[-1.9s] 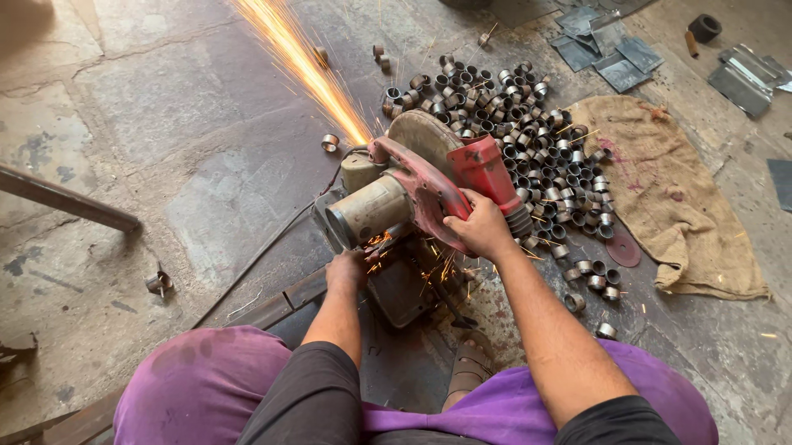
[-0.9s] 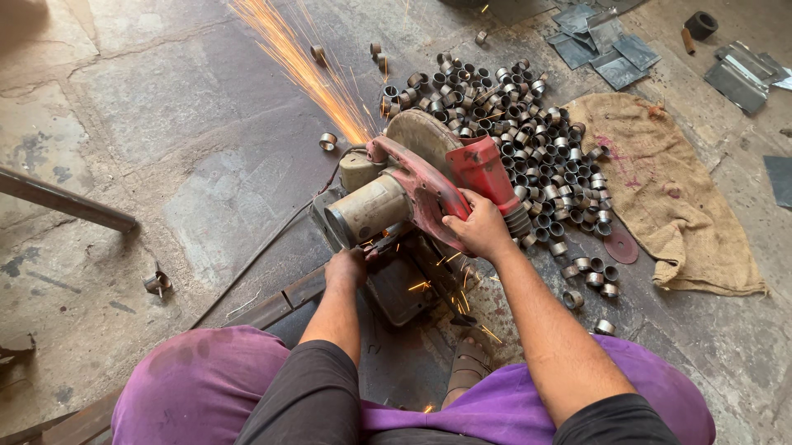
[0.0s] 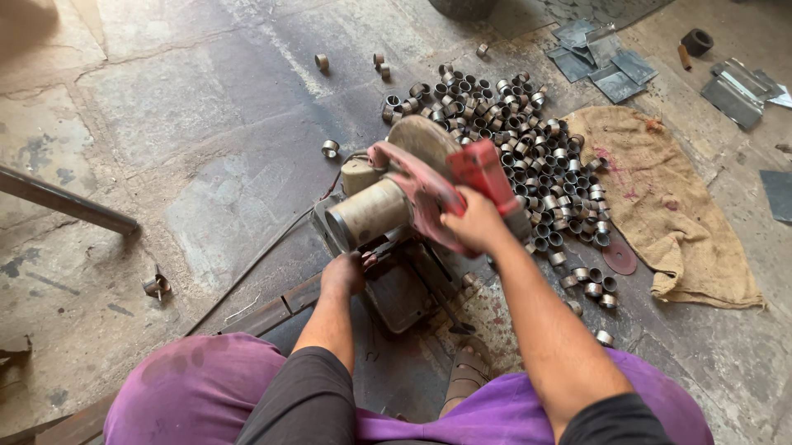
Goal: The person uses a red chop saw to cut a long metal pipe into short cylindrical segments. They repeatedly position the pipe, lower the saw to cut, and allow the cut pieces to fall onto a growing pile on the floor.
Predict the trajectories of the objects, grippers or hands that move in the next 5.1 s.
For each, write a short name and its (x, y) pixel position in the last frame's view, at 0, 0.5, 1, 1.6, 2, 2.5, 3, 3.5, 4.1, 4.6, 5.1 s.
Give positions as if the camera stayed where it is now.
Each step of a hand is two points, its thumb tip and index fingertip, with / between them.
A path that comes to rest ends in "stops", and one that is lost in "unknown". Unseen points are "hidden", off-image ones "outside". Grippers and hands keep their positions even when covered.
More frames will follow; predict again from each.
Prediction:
red chop saw: (418, 189) (403, 156) (401, 161) stops
red-handled pliers: (369, 258) (380, 258) (383, 256) (383, 258) (385, 259) (385, 261) (386, 254) stops
short metal pipe piece: (394, 242) (416, 232) stops
left hand: (369, 264)/(362, 263) (371, 267)/(368, 266) (368, 275)/(373, 264) (378, 267)/(366, 259) (372, 275)/(369, 263) (377, 275)/(371, 268) (371, 280)/(377, 271) (374, 274)/(372, 269) (375, 276)/(375, 270) (375, 273)/(372, 267) (371, 266)/(370, 265)
right hand: (444, 219)/(449, 193) (418, 145)/(417, 139) (419, 154)/(420, 149) (418, 158)/(417, 151) (417, 160)/(417, 153) (419, 162)/(418, 154) (418, 161)/(416, 154) (418, 162)/(417, 153) (419, 161)/(418, 154) (420, 161)/(418, 153) (422, 164)/(424, 160)

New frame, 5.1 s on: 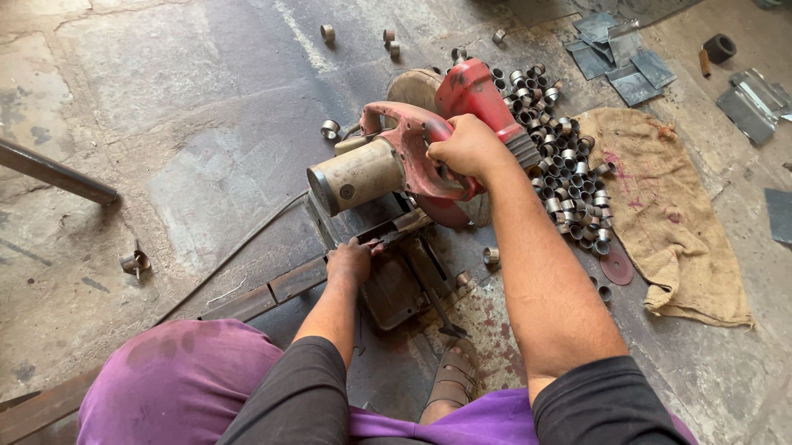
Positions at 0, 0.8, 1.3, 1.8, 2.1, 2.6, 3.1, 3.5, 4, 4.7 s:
red chop saw: (410, 152) (419, 158) (417, 156) (423, 157) (417, 157) (422, 155) (421, 156) (419, 159) stops
left hand: (365, 255)/(365, 254) (370, 251)/(367, 249) (368, 250)/(367, 248) (376, 242)/(368, 243) (372, 245)/(365, 244) (371, 242)/(362, 239) (366, 243)/(359, 241) (376, 243)/(354, 243) (367, 246)/(358, 244) (369, 247)/(362, 245)
right hand: (432, 154)/(435, 151) (441, 171)/(448, 165) (438, 170)/(445, 163) (436, 172)/(442, 157) (432, 171)/(441, 150) (437, 170)/(446, 153) (437, 172)/(445, 156) (435, 177)/(447, 155) (434, 183)/(444, 162) (436, 187)/(448, 165)

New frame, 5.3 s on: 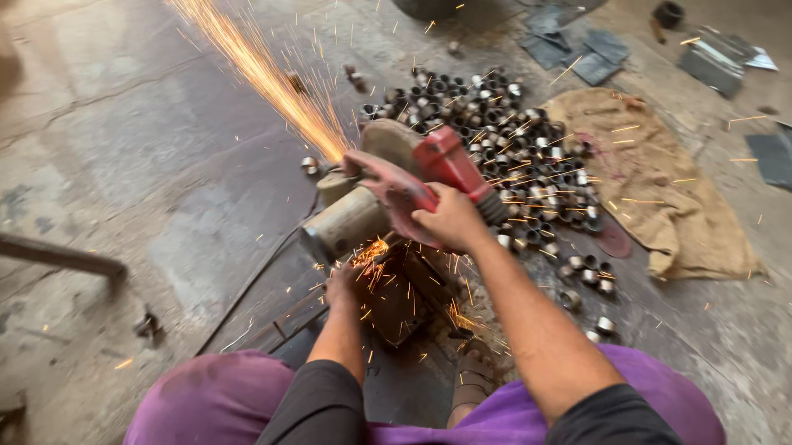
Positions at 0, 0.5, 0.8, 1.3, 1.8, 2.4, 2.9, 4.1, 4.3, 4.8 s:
red chop saw: (394, 193) (390, 199) (391, 199) (393, 202) (393, 202) (392, 202) (394, 203) (396, 207) (398, 211) (375, 181)
left hand: (361, 270)/(354, 274) (363, 280)/(353, 275) (366, 287)/(358, 279) (358, 280)/(358, 280) (360, 284)/(361, 278) (367, 274)/(360, 277) (364, 272)/(360, 276) (366, 277)/(360, 267) (366, 271)/(359, 255) (368, 280)/(361, 277)
right hand: (414, 216)/(416, 191) (416, 222)/(419, 199) (418, 224)/(422, 199) (421, 227)/(426, 203) (420, 231)/(426, 206) (419, 232)/(426, 206) (419, 232)/(427, 206) (427, 237)/(433, 211) (427, 245)/(434, 215) (384, 177)/(389, 164)

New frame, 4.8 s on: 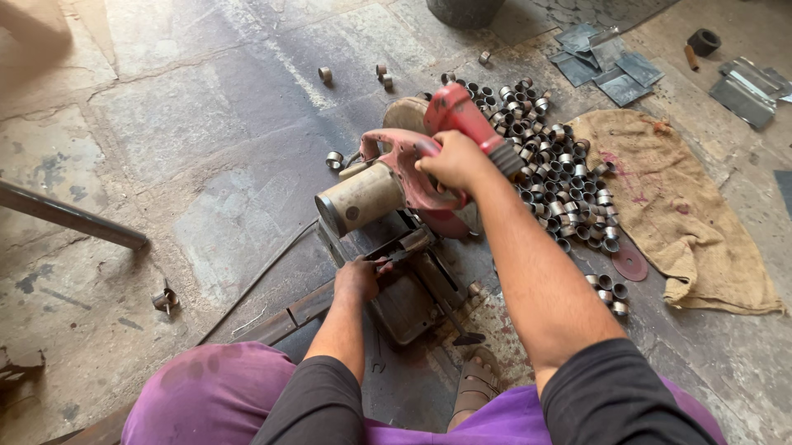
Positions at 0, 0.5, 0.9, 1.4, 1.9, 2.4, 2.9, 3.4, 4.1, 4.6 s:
left hand: (388, 268)/(381, 266) (395, 272)/(395, 267) (390, 278)/(391, 273) (399, 273)/(383, 266) (385, 285)/(383, 280) (381, 283)/(384, 280) (383, 274)/(386, 273) (383, 273)/(385, 272) (392, 264)/(386, 271) (390, 264)/(386, 270)
right hand: (419, 167)/(425, 156) (413, 160)/(418, 151) (412, 160)/(418, 149) (411, 160)/(417, 148) (410, 162)/(416, 152) (413, 166)/(418, 164) (424, 181)/(430, 182) (426, 188)/(431, 184) stops

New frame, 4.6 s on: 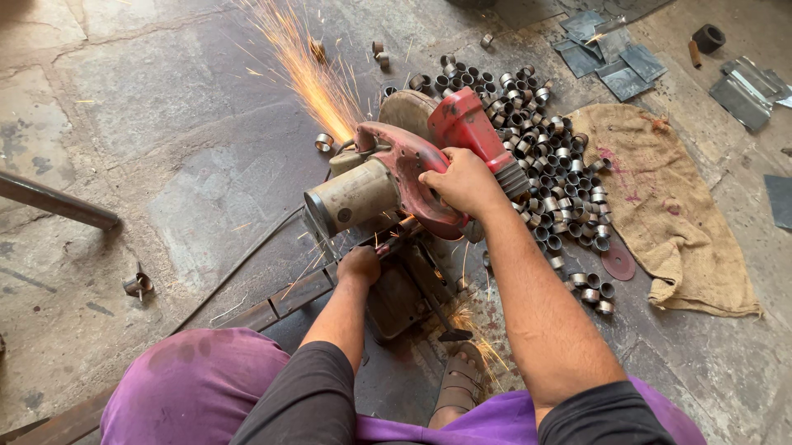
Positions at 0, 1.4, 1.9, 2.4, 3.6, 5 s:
right hand: (423, 179)/(433, 176) (426, 183)/(436, 180) (426, 186)/(435, 183) (429, 191)/(438, 182) (433, 202)/(440, 185) (436, 212)/(446, 193)

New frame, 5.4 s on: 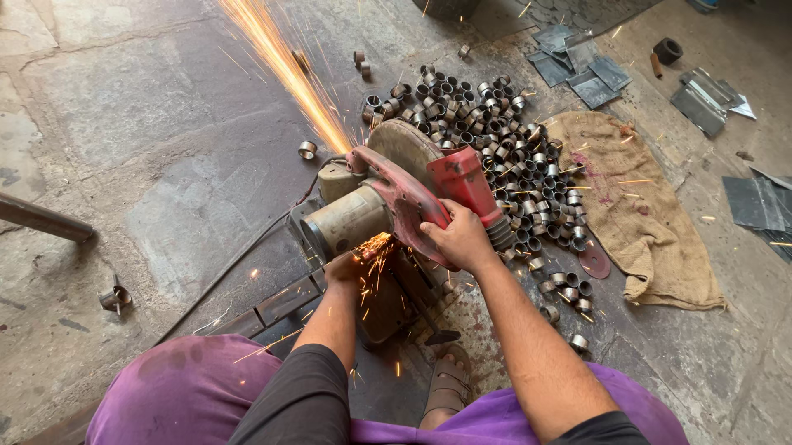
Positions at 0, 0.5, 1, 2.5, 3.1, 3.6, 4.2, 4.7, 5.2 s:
red chop saw: (398, 195) (399, 197) (400, 198) (400, 199) (401, 197) (399, 207) (385, 169) (382, 174) (377, 173)
red-handled pliers: hidden hidden hidden hidden hidden hidden (377, 258) (440, 295) (433, 277)
short metal pipe piece: hidden hidden hidden hidden hidden hidden (399, 238) (467, 286) hidden
left hand: (363, 265)/(360, 265) (362, 263)/(363, 257) (365, 262)/(364, 253) (364, 260)/(363, 249) (368, 256)/(365, 245) (374, 250)/(369, 247) (369, 270)/(364, 271) (420, 311)/(430, 302) (412, 304)/(410, 285)
right hand: (424, 226)/(432, 206) (423, 230)/(433, 208) (426, 231)/(434, 211) (427, 233)/(437, 211) (428, 232)/(438, 211) (428, 246)/(438, 223) (393, 156)/(409, 143) (390, 162)/(405, 154) (386, 163)/(400, 153)

